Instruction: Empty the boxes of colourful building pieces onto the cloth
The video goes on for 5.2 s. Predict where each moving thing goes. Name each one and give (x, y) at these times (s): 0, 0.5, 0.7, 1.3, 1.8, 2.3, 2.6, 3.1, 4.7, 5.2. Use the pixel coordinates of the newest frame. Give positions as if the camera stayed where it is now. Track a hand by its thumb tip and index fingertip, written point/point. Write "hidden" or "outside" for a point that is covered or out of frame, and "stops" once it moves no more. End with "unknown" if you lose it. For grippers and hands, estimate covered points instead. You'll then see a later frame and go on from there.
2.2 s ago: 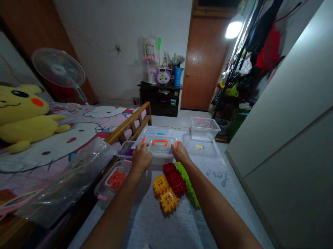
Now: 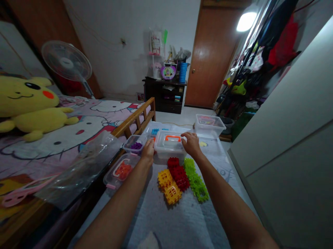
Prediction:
clear plastic box with orange latches: (171, 151) (171, 151) (171, 151) (173, 151) (174, 149) (175, 147) (174, 150) (176, 155) (178, 149) (177, 144)
clear lid with orange handle: (171, 141) (171, 142) (171, 143) (189, 135) (214, 158) (214, 164) stops
bunch of green, purple and yellow building pieces: hidden hidden hidden (172, 149) (174, 149) (174, 149) (173, 148) (175, 152) (173, 203) (173, 200)
right hand: (183, 139)/(181, 137) (178, 140)/(177, 137) (179, 140)/(177, 137) (199, 134)/(198, 133) (219, 158)/(218, 157) (202, 150)/(203, 149) (191, 153)/(192, 152) (191, 159)/(193, 153) (194, 162)/(196, 159) (194, 156)/(194, 154)

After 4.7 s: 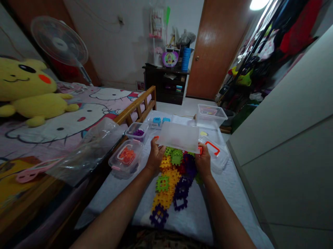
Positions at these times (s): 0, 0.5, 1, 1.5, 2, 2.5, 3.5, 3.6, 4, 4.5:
clear plastic box with orange latches: (179, 137) (178, 132) (178, 130) (183, 126) (186, 130) (181, 132) (179, 131) (179, 131) (178, 131) (177, 129)
right hand: (195, 149)/(196, 146) (195, 144)/(195, 142) (194, 141)/(196, 140) (194, 137)/(197, 135) (198, 136)/(200, 135) (195, 137)/(196, 136) (195, 136)/(198, 134) (194, 137)/(197, 135) (197, 137)/(201, 135) (202, 145)/(201, 143)

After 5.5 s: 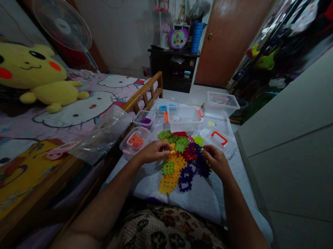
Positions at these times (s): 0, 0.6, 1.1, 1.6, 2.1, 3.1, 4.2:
clear lid with orange handle: (218, 140) (218, 140) (218, 140) (218, 140) (218, 140) (217, 142) (216, 118)
purple square building piece: (154, 201) (154, 201) (154, 201) (156, 201) (156, 202) (177, 150) (177, 146)
left hand: (170, 154)/(170, 153) (158, 181)/(161, 178) (149, 202)/(155, 193) (149, 201)/(154, 196) (150, 201)/(154, 199) (175, 148)/(174, 147) (167, 118)/(164, 114)
right hand: (202, 151)/(202, 150) (207, 155)/(207, 153) (208, 156)/(208, 155) (206, 157)/(207, 155) (204, 158)/(206, 156) (223, 143)/(232, 138) (222, 116)/(219, 115)

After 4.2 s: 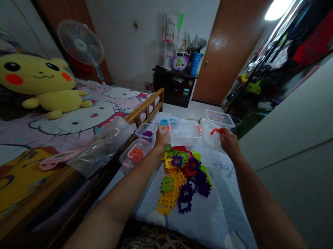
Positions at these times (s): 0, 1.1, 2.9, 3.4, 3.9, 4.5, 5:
clear plastic box with orange latches: (184, 133) (184, 136) (188, 138) (189, 137) (190, 138) (198, 124) (195, 125)
clear lid with orange handle: (214, 135) (185, 129) (189, 131) (189, 130) (192, 133) (200, 117) (196, 117)
left hand: (169, 132)/(166, 128) (174, 130)/(173, 131) (178, 130)/(177, 128) (177, 129)/(173, 126) (170, 141)/(170, 142) stops
right hand: (220, 133)/(217, 132) (193, 127)/(188, 124) (202, 133)/(200, 132) (202, 131)/(202, 131) (205, 136)/(205, 137) (204, 128)/(207, 129) (197, 124)/(199, 127)

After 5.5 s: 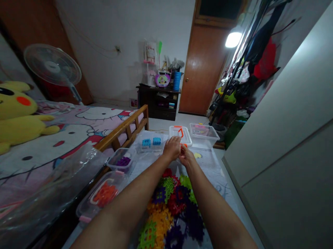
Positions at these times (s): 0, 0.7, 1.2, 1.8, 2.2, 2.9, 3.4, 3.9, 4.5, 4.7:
thin transparent plastic tray: (150, 144) (151, 143) (151, 142) (151, 143) (151, 144) (154, 145) (154, 143) (157, 149) (156, 163) (156, 162)
bunch of blue building pieces: (151, 142) (150, 142) (151, 142) (151, 142) (152, 142) (153, 145) (152, 144) (159, 154) (151, 166) (149, 166)
left hand: (180, 145)/(182, 139) (164, 138)/(164, 140) (156, 144)/(156, 147) (154, 143)/(153, 146) (155, 145)/(153, 146) (156, 151)/(153, 151) (155, 150)/(152, 151) (156, 158)/(150, 161) (148, 171)/(144, 173) (147, 172)/(143, 173)
right hand: (180, 143)/(181, 145) (180, 140)/(180, 141) (181, 137)/(181, 138) (172, 144)/(175, 144) (163, 145)/(160, 143) (160, 152)/(158, 151) (159, 149)/(159, 148) (172, 146)/(172, 143) (184, 170)/(187, 165) (169, 189)/(169, 189)

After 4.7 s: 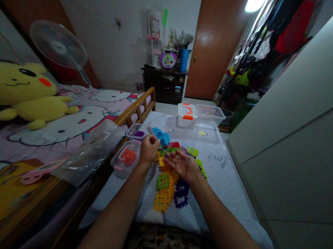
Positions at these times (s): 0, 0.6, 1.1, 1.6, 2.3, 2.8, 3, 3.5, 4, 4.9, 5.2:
thin transparent plastic tray: (166, 134) (171, 134) (177, 145) (177, 136) (178, 144) (177, 141) (176, 138) (169, 125) (165, 121) stops
bunch of blue building pieces: (161, 136) (165, 138) (175, 157) stops
left hand: (160, 141)/(157, 141) (163, 146)/(161, 145) (171, 158)/(172, 162) (168, 151)/(168, 154) (168, 147)/(165, 147) (168, 144)/(165, 146) (168, 144)/(163, 145) (162, 125)/(157, 126) (162, 124)/(159, 125) (165, 117)/(166, 119) (166, 118)/(162, 117)
right hand: (178, 153)/(178, 153) (186, 153)/(183, 154) (194, 153)/(194, 150) (197, 153)/(199, 154) (192, 150)/(193, 150) (190, 149)/(190, 151) (188, 148)/(189, 150) (176, 130)/(180, 133) (170, 120)/(173, 122) (176, 129)/(175, 126) (171, 130)/(169, 124)

